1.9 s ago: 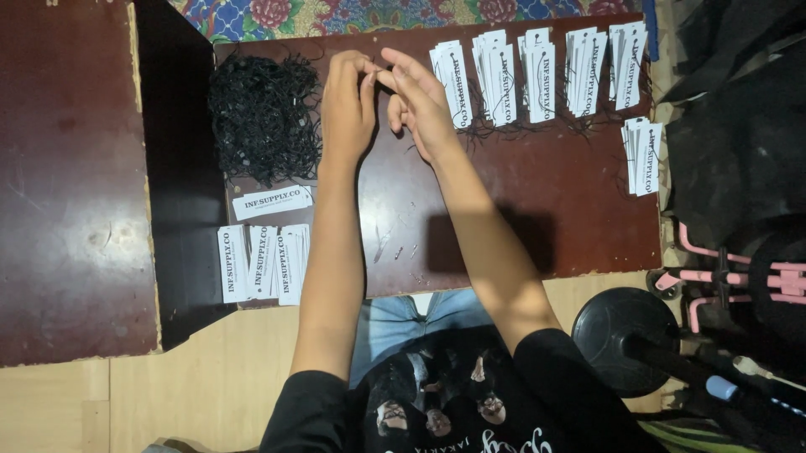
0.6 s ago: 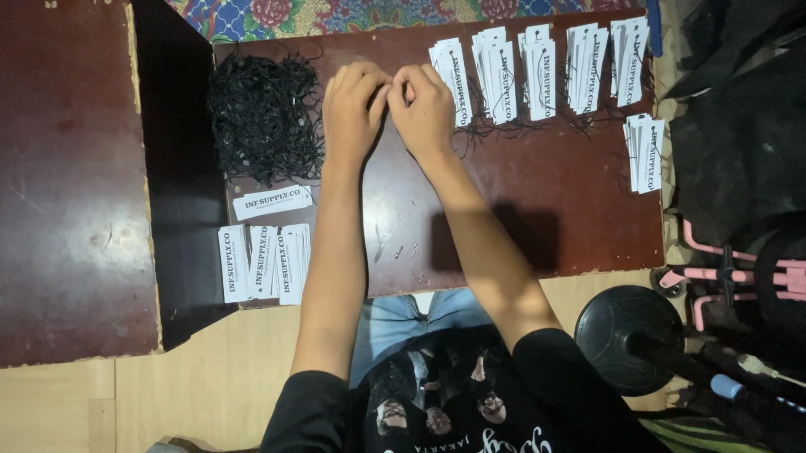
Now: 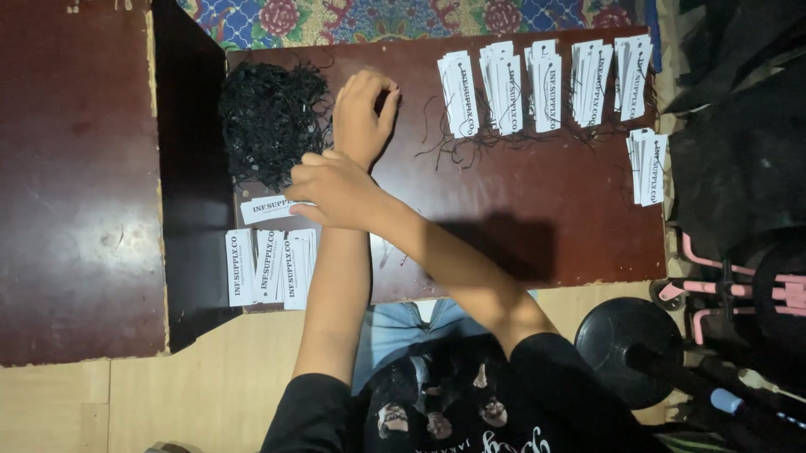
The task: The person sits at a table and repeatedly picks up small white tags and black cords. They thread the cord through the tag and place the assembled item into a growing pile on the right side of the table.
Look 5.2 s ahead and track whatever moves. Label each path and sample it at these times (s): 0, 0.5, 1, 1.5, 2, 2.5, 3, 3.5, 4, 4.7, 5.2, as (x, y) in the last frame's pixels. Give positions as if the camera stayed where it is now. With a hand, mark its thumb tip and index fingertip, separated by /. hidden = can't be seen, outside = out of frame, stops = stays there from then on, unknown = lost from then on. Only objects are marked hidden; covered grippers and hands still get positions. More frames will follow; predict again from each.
white printed tag: (272, 209) (272, 208) (262, 199) (289, 153) (396, 80) (407, 87) (414, 87) (416, 89) (423, 86) (412, 103) (391, 93)
thin black cord: (395, 87) (391, 87) (391, 86) (387, 81) hidden hidden hidden hidden (396, 83) (403, 94) (370, 79)
left hand: (393, 90)/(392, 94) (386, 87)/(388, 93) (387, 86)/(388, 92) (389, 82)/(385, 82) (387, 78)/(385, 75) (375, 79)/(382, 71) (381, 78)/(384, 74) (390, 79)/(392, 81) (388, 82)/(397, 74) (399, 92)/(403, 94) (364, 76)/(370, 74)
right hand: (293, 209)/(295, 200) (306, 206)/(299, 196) (292, 196)/(295, 201) (315, 160)/(312, 160) (424, 110)/(414, 66) (446, 108)/(425, 75) (428, 90)/(426, 72) (432, 91)/(424, 76) (431, 90)/(430, 76) (413, 98)/(406, 96) (415, 122)/(412, 124)

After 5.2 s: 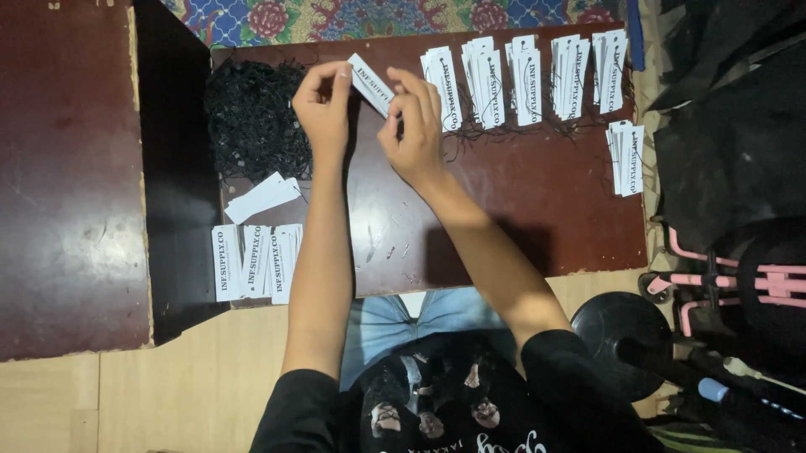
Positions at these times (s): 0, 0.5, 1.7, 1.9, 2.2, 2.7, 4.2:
white printed tag: (371, 86) (360, 80) (401, 67) (478, 68) (632, 143) (641, 154) (641, 147)
thin black cord: (351, 73) (349, 104) hidden hidden hidden hidden hidden
left hand: (345, 70)/(351, 68) (325, 65)/(330, 63) (370, 77)/(366, 100) (341, 76)/(343, 87) (340, 76)/(340, 92) (342, 77)/(345, 86) (344, 74)/(347, 83)
right hand: (396, 114)/(393, 116) (379, 148)/(376, 159) (406, 93)/(408, 78) (466, 100)/(472, 84) (615, 164)/(628, 151) (630, 176)/(647, 164) (623, 158)/(626, 154)

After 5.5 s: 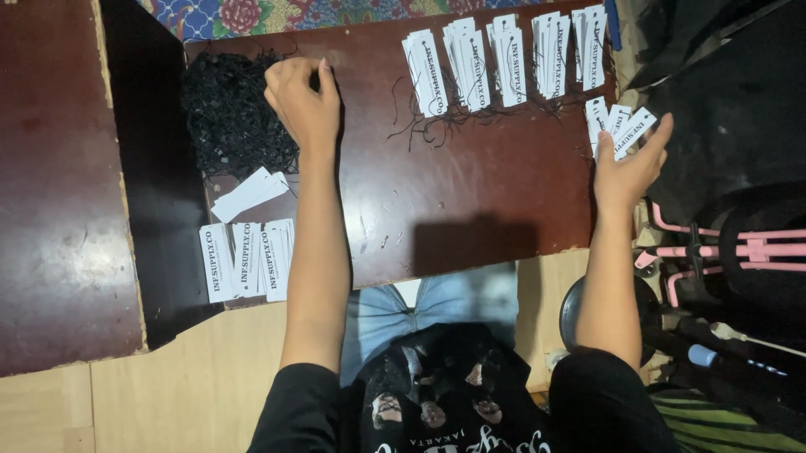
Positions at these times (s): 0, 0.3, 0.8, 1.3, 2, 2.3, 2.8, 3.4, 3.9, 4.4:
white printed tag: (633, 133) (626, 131) (614, 126) (612, 125) (610, 122) (605, 118) (611, 117) (603, 137) stops
left hand: (321, 65)/(326, 73) (322, 64)/(326, 73) (321, 65)/(326, 74) (321, 64)/(325, 73) (322, 64)/(325, 70) (322, 64)/(326, 71) (321, 63)/(327, 72) (319, 62)/(324, 72) (304, 54)/(310, 60) (265, 61)/(290, 75)
right hand: (607, 136)/(672, 116) (609, 136)/(662, 107) (592, 130)/(649, 96) (589, 128)/(648, 83) (588, 119)/(618, 86) (592, 121)/(613, 85) (603, 94)/(635, 79) (600, 156)/(633, 106) (554, 123)/(569, 100) (333, 121)/(310, 96)

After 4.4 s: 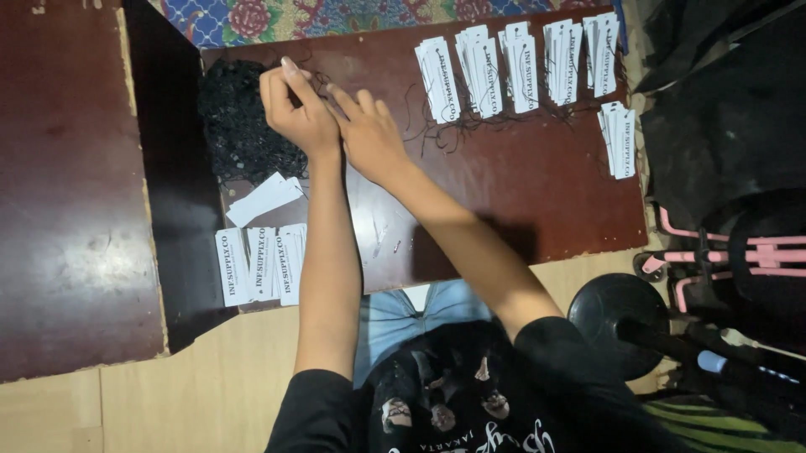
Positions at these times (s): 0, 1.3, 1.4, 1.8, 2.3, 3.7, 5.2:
white printed tag: (257, 200) (257, 200) (257, 200) (257, 200) (257, 200) (317, 104) (372, 107)
thin black cord: hidden (339, 96) (348, 94) (407, 67) (406, 70) hidden (364, 69)
left hand: (286, 67)/(309, 81) (309, 82)/(333, 86) (328, 77)/(348, 80) (372, 77)/(368, 116) (268, 72)/(283, 82) (346, 66)/(351, 67) (359, 68)/(365, 78)
right hand: (348, 125)/(325, 101) (345, 112)/(346, 119) (356, 96)/(355, 96) (410, 74)/(407, 68) (408, 77)/(406, 75) (355, 94)/(336, 77) (378, 79)/(373, 71)

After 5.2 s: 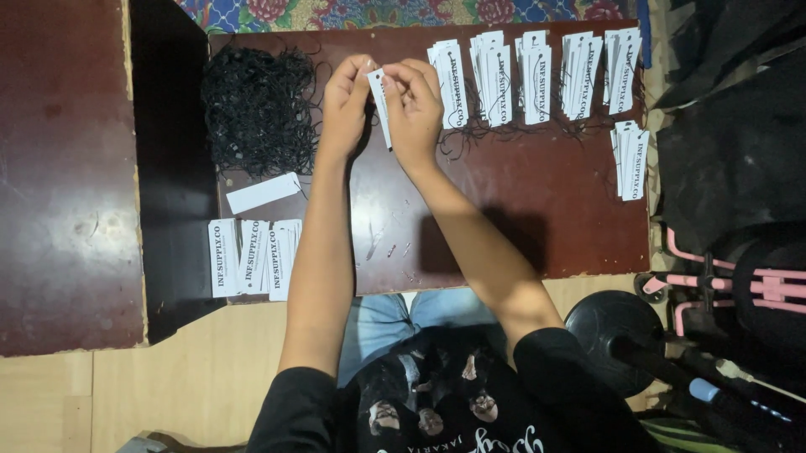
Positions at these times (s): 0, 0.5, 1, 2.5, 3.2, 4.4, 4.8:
white printed tag: (380, 107) (382, 91) (383, 85) (544, 141) (585, 167) stops
white printed tag: (263, 194) (263, 194) (263, 194) (263, 194) (263, 194) (258, 148) (369, 94)
thin black cord: (374, 68) (374, 68) (376, 71) hidden (586, 162) stops
left hand: (369, 65)/(376, 75) (375, 71)/(386, 71) (366, 67)/(370, 67) (331, 49)/(338, 51) (323, 50)/(333, 55) (362, 61)/(357, 71) (364, 67)/(365, 67)
right hand: (389, 78)/(384, 69) (383, 83)/(383, 65) (391, 86)/(386, 86) (536, 157)/(548, 140) (523, 158)/(535, 147) (300, 122)/(297, 131) (389, 62)/(379, 69)

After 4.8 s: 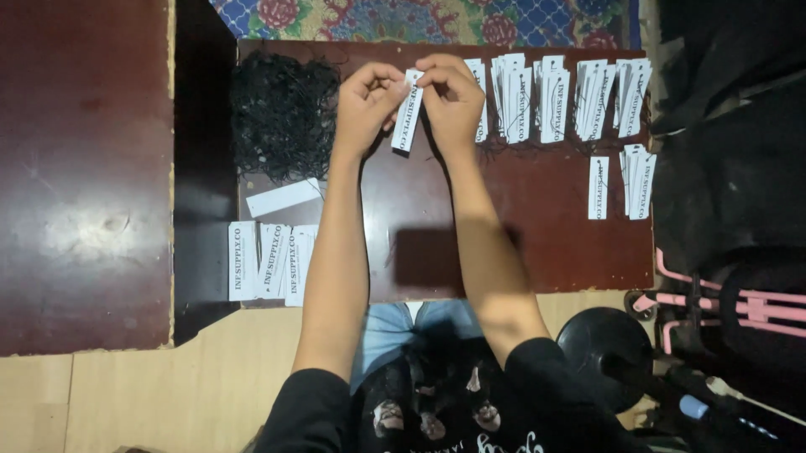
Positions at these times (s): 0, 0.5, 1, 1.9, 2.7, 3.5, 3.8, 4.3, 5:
white printed tag: (408, 111) (415, 120) (385, 138) (426, 148) (411, 145) (403, 136) (415, 122) (415, 127) (410, 112)
thin black cord: hidden hidden (362, 133) (411, 95) (397, 95) (396, 87) (413, 88) (408, 91) (405, 85)
left hand: (403, 85)/(403, 85) (374, 74)/(378, 77) (288, 80)/(322, 90) (405, 96)/(410, 98) (389, 80)/(384, 113) (394, 88)/(399, 88) (411, 100)/(418, 96) (412, 98)/(415, 97) (394, 85)/(399, 89)
right hand: (426, 81)/(418, 88) (427, 90)/(417, 77) (378, 133)/(378, 132) (417, 88)/(414, 93) (415, 85)/(403, 93) (411, 115)/(417, 82) (420, 96)/(424, 82) (416, 97)/(409, 88) (425, 94)/(419, 96)

